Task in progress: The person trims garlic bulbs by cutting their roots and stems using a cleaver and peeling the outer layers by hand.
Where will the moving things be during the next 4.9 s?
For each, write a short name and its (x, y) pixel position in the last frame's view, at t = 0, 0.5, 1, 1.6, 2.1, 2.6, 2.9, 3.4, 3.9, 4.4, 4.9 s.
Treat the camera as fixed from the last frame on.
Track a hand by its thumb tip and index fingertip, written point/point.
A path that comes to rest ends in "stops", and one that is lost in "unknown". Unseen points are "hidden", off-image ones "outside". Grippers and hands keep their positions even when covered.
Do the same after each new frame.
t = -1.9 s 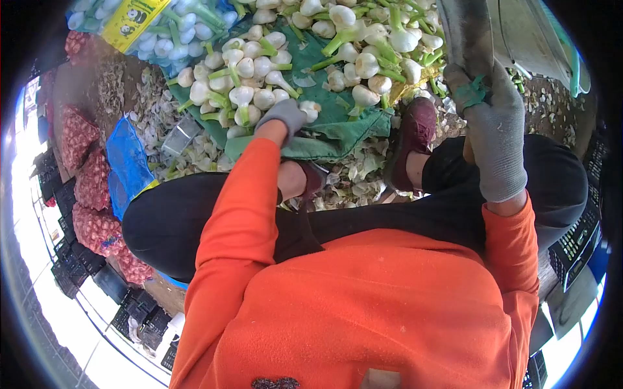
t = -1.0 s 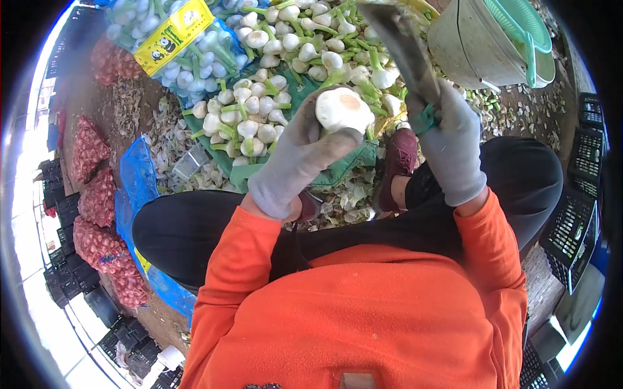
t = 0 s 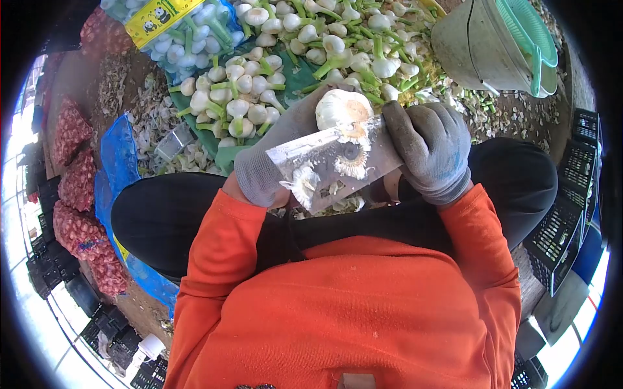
cleaver with wooden handle: (333, 161) (322, 181) (384, 82) (336, 183) (343, 207) (368, 200) (341, 231) (406, 86) (443, 42) (384, 55) (397, 51)
white garlic bulb with green stem: (344, 112) (339, 120) (344, 144) (332, 131) (334, 151) (337, 174) (337, 173) (355, 218) (317, 127) (318, 83) (203, 81)
left hand: (351, 129)/(359, 91) (357, 152)/(358, 106) (359, 210)/(375, 128) (349, 166)/(352, 117) (341, 200)/(364, 156) (346, 249)/(385, 215) (330, 231)/(360, 194) (270, 265)/(319, 243) (342, 178)/(334, 99) (339, 88)/(312, 56) (211, 79)/(189, 81)
right hand: (398, 130)/(388, 108) (391, 151)/(378, 121) (425, 97)/(421, 70) (393, 148)/(379, 122) (393, 159)/(378, 133) (410, 150)/(400, 125) (394, 165)/(378, 153) (435, 98)/(432, 67) (426, 89)/(437, 69) (392, 102)/(401, 87) (396, 93)/(397, 86)

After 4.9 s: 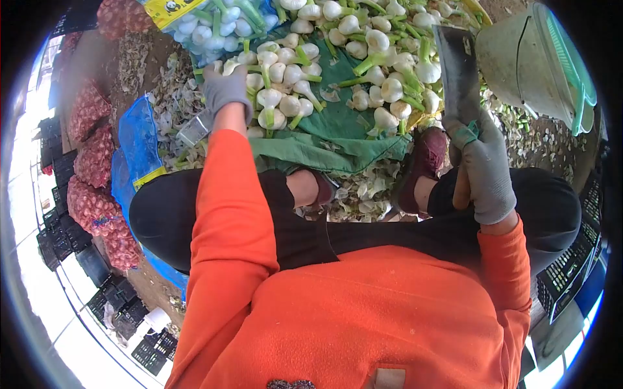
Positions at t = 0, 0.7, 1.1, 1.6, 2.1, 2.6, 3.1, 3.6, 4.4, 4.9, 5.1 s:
cleaver with wooden handle: (458, 70) (503, 66) (552, 93) (393, 207) (386, 204) (448, 146) (497, 90) (429, 109) (481, 53) (484, 57) (480, 65)
large garlic bulb with thick stem: (384, 56) (385, 50) outside (426, 173) (415, 157) (417, 266) (372, 99) (355, 75) (250, 47) stops
left hand: (241, 66)/(217, 66) (366, 54)/(374, 58) (415, 49)/(432, 37) (436, 251)/(428, 128) (428, 218)/(433, 131) (395, 315)/(465, 224) (411, 162)/(370, 63) (355, 105)/(387, 40) (324, 42)/(318, 30) (378, 74)/(366, 71) (364, 62)/(364, 60)
right hand: (452, 118)/(452, 106) (490, 110)/(484, 99) (527, 139)/(523, 125) (460, 222)/(470, 202) (453, 190)/(458, 175) (507, 110)/(508, 95) (470, 148)/(477, 129) (431, 149)/(436, 135) (472, 105)/(466, 100) (475, 110)/(470, 109) (473, 114)/(468, 105)

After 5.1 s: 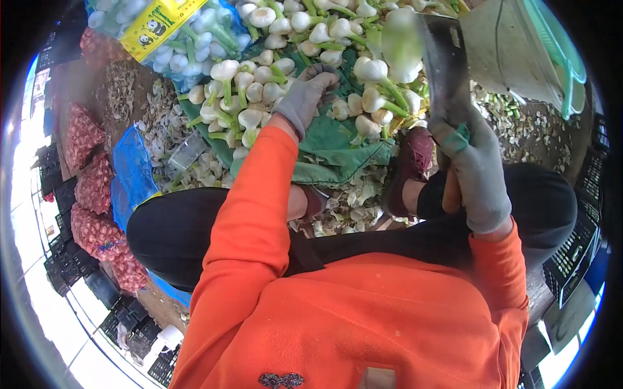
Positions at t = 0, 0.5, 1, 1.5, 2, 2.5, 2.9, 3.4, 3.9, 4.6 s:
cleaver with wooden handle: (446, 63) (538, 76) (445, 60) (481, 71) (449, 84) (488, 65) (471, 49) (441, 69) (329, 185) (363, 198)
garlic bulb with long green stem: (373, 99) (378, 98) (376, 114) (375, 115) (386, 91) hidden hidden hidden hidden hidden
round white garlic bulb: hidden hidden hidden hidden hidden (340, 108) (331, 98) (312, 91) (357, 151) (380, 150)
left hand: (332, 74)/(334, 71) (384, 112)/(367, 80) (378, 90)/(387, 96) (409, 98)/(405, 70) (347, 90)/(342, 81) (318, 115)/(315, 90) (332, 100)/(321, 81) (308, 78)/(335, 75) (375, 208)/(363, 122) (400, 208)/(392, 128)
right hand: (441, 120)/(437, 109) (513, 123)/(511, 113) (465, 116)/(473, 102) (484, 124)/(490, 114) (437, 131)/(435, 111) (484, 115)/(468, 116) (465, 101)/(457, 98) (449, 134)/(452, 115) (410, 195)/(397, 165) (428, 170)/(426, 150)

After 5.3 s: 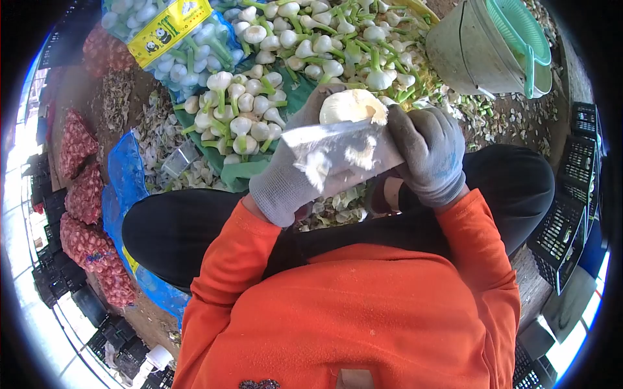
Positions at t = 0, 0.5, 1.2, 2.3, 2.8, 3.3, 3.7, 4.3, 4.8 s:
cleaver with wooden handle: (341, 156) (452, 45) (437, 49) (463, 54) (499, 53) (509, 55) (491, 56) (460, 70) (459, 66)
round white garlic bulb: (352, 110) (314, 104) hidden hidden hidden hidden hidden hidden hidden
small brownish garlic bulb: hidden hidden (316, 100) (340, 139) (357, 62) hidden hidden hidden hidden
large cream garlic bulb: (348, 131) (348, 131) (348, 131) (348, 131) (348, 131) (348, 131) (348, 130) (348, 129) (354, 101)
left hand: (377, 163)/(348, 92) (353, 138)/(317, 77) (259, 87)/(235, 73) (345, 130)/(355, 127) (353, 41)/(369, 47) (331, 20)/(338, 14) (329, 121)/(321, 109) (362, 138)/(335, 126) (365, 121)/(352, 82)
right hand: (396, 132)/(388, 108) (431, 93)/(439, 83) (435, 96)/(424, 91) (449, 109)/(444, 100) (488, 95)/(479, 85) (487, 116)/(490, 106) (480, 104)/(471, 101) (453, 99)/(441, 95) (443, 109)/(441, 98)

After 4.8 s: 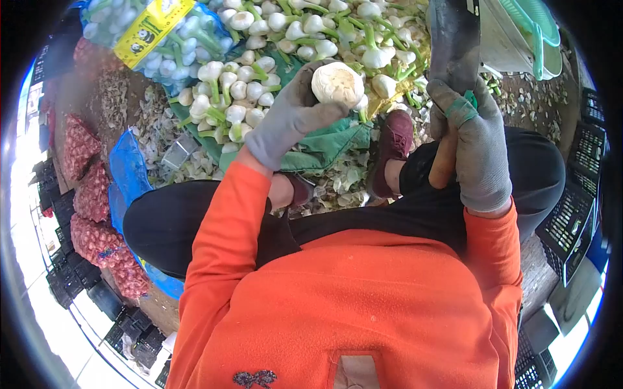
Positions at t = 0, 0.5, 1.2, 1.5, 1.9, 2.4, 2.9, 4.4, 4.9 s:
cleaver with wooden handle: (455, 41) (406, 47) (332, 94) (296, 161) (302, 171) (347, 86) (307, 202) (414, 37) (442, 38)
large cream garlic bulb: (338, 86) (302, 106) (304, 107) (309, 114) (308, 119) (323, 170) (315, 132) (322, 105) (277, 85)
left hand: (347, 109)/(336, 64) (315, 141)/(299, 72) (336, 148)/(308, 85) (336, 164)/(309, 83) (332, 169)/(310, 87) (329, 229)/(348, 149) (328, 170)/(322, 105) (318, 117)/(330, 70) (247, 74)/(279, 65)
right hand: (437, 91)/(435, 78) (405, 111)/(410, 85) (382, 128)/(379, 103) (366, 153)/(347, 122) (364, 148)/(351, 123) (399, 104)/(391, 77) (370, 157)/(350, 140) (407, 93)/(422, 79) (435, 84)/(428, 84)

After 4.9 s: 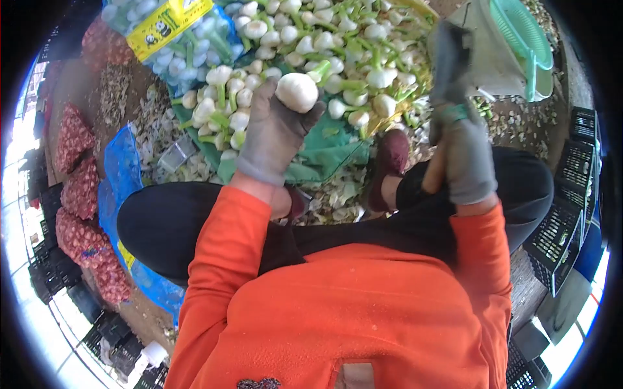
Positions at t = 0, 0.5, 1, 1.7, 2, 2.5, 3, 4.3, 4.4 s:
cleaver with wooden handle: (451, 63) (469, 56) (449, 61) (423, 80) (402, 83) (358, 95) (320, 170) (327, 217) (328, 218)
white garlic bulb with slim stem: (337, 108) (337, 108) (336, 111) (372, 78) (389, 84) (365, 122) (339, 130) (331, 168) (331, 167)
left hand: (271, 77)/(300, 74) (299, 131)/(293, 114) (337, 117)/(332, 105) (390, 82)/(379, 65) (354, 73)/(353, 68) (380, 155)/(365, 107) (342, 170)/(344, 125) (336, 205)/(355, 170) (342, 204)/(358, 169)
right hand: (442, 103)/(435, 104) (462, 97)/(450, 93) (440, 99)/(435, 97) (438, 117)/(442, 107) (398, 122)/(397, 110) (399, 135)/(398, 119) (376, 165)/(370, 136) (384, 170)/(371, 160) (383, 169)/(371, 159)

